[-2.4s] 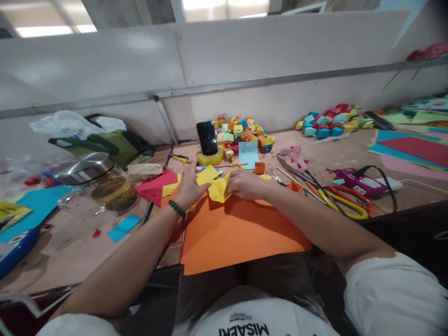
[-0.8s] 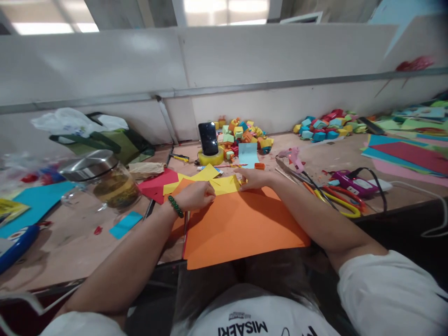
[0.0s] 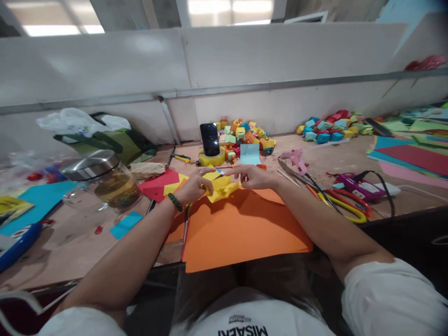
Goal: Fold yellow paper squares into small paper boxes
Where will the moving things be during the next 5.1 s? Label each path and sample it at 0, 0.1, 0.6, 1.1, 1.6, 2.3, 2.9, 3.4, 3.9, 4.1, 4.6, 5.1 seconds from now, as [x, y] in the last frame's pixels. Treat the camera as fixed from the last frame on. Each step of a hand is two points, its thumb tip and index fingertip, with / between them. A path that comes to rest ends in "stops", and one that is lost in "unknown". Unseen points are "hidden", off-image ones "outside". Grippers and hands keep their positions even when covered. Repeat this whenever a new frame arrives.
creased yellow origami paper: [223, 189] [223, 189] [217, 181] [227, 192] [223, 188] [222, 190] [225, 189] [219, 170] [219, 173] [215, 173] [218, 175] [224, 191]
left hand: [202, 189]/[211, 194] [201, 190]/[211, 195] [195, 182]/[208, 178] [215, 197]/[218, 200] [219, 197]/[220, 194] [215, 195]/[215, 190] [211, 209]/[208, 215] [209, 169]/[204, 163] [215, 173]/[218, 174] [211, 171]/[214, 173] [214, 172]/[217, 175] [220, 184]/[220, 188]
right hand: [241, 186]/[224, 180] [241, 186]/[224, 181] [233, 184]/[234, 185] [235, 200]/[226, 195] [232, 191]/[233, 194] [231, 193]/[232, 186] [236, 191]/[236, 180] [229, 170]/[232, 171] [227, 184]/[221, 168] [232, 177]/[228, 161] [235, 172]/[236, 174] [234, 176]/[228, 174]

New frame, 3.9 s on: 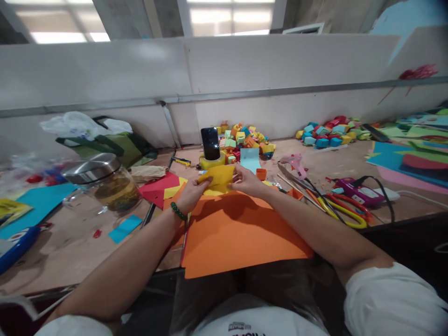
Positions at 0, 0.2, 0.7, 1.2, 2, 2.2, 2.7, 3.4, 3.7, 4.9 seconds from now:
creased yellow origami paper: [220, 177] [216, 177] [219, 179] [225, 195] [223, 195] [223, 193] [219, 181] [223, 210] stops
left hand: [216, 177]/[218, 178] [211, 175]/[214, 177] [214, 177]/[217, 179] [220, 188]/[220, 192] [208, 178]/[206, 181] [201, 169]/[199, 172] [217, 184]/[219, 183] [218, 208]/[220, 206] [217, 204]/[219, 203] [223, 197]/[223, 201]
right hand: [227, 188]/[222, 172] [232, 181]/[229, 165] [235, 176]/[236, 178] [234, 181]/[229, 178] [230, 196]/[226, 189] [231, 193]/[227, 186] [224, 181]/[225, 172] [227, 198]/[226, 195] [229, 200]/[225, 196] [228, 192]/[218, 182]

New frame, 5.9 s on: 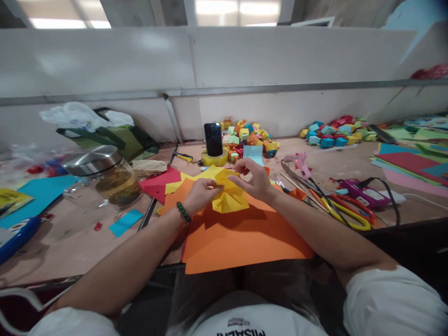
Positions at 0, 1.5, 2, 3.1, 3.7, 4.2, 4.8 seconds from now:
creased yellow origami paper: [228, 191] [234, 183] [233, 185] [236, 190] [235, 190] [235, 192] [233, 188]
left hand: [225, 188]/[222, 194] [231, 188]/[230, 178] [222, 178]/[225, 180] [231, 187]/[230, 182] [230, 186]/[230, 179] [232, 188]/[232, 181] [229, 185]/[228, 181]
right hand: [227, 178]/[231, 174] [231, 180]/[229, 183] [230, 179]/[229, 180] [228, 182]/[234, 182] [229, 180]/[234, 185] [234, 182]/[232, 177] [230, 181]/[232, 179]

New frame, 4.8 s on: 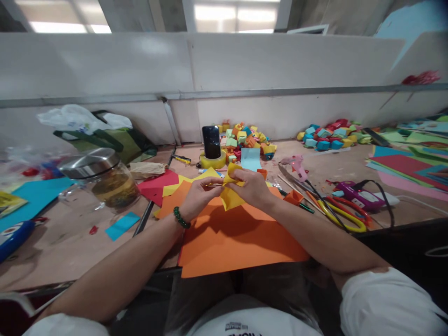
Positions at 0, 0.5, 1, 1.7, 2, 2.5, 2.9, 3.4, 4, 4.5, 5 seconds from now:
creased yellow origami paper: [230, 190] [229, 193] [225, 195] [226, 196] [229, 200] [228, 207] [225, 198] [224, 191] [219, 190] [225, 198] [225, 197]
left hand: [226, 188]/[225, 184] [221, 193]/[223, 190] [215, 192]/[220, 192] [216, 192]/[222, 193] [218, 192]/[223, 192] [218, 197]/[222, 202] [215, 192]/[217, 195] [219, 187]/[219, 186] [216, 187]/[217, 187] [219, 196]/[221, 195] [222, 190]/[223, 192]
right hand: [227, 183]/[230, 182] [224, 185]/[224, 188] [224, 187]/[226, 187] [225, 188]/[228, 189] [223, 187]/[222, 170] [222, 191]/[221, 192] [223, 191]/[221, 179] [224, 188]/[224, 178] [228, 186]/[225, 184] [229, 193]/[228, 190] [230, 188]/[232, 190]

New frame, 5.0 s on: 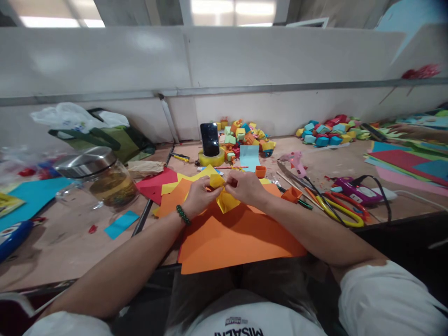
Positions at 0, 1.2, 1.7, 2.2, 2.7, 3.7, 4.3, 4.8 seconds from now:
creased yellow origami paper: [224, 194] [225, 198] [224, 199] [224, 195] [223, 198] [227, 205] [226, 199] [224, 191]
left hand: [221, 188]/[222, 190] [222, 189]/[220, 195] [219, 190]/[219, 195] [217, 189]/[219, 196] [218, 191]/[216, 200] [221, 196]/[222, 202] [220, 201]/[232, 178] unknown
right hand: [229, 185]/[231, 188] [224, 186]/[221, 190] [226, 192]/[221, 190] [227, 186]/[227, 191] [230, 174]/[223, 177] [224, 193]/[226, 196] [227, 187]/[223, 188] [229, 182]/[227, 180]

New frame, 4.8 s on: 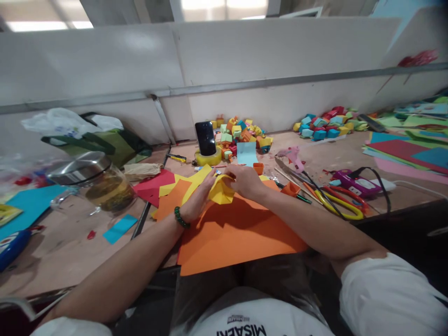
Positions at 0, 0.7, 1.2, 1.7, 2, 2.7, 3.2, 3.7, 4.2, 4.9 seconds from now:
creased yellow origami paper: [221, 190] [214, 176] [214, 179] [213, 179] [219, 190] [220, 190] [218, 186] [218, 187] [218, 190] [217, 194]
right hand: [226, 180]/[224, 179] [225, 175]/[229, 174] [225, 179]/[220, 165] [229, 172]/[226, 167] [222, 187]/[212, 169] [236, 185]/[229, 186] [231, 185]/[225, 187] [225, 181]/[224, 178] [226, 185]/[221, 185] [222, 190]/[220, 191]

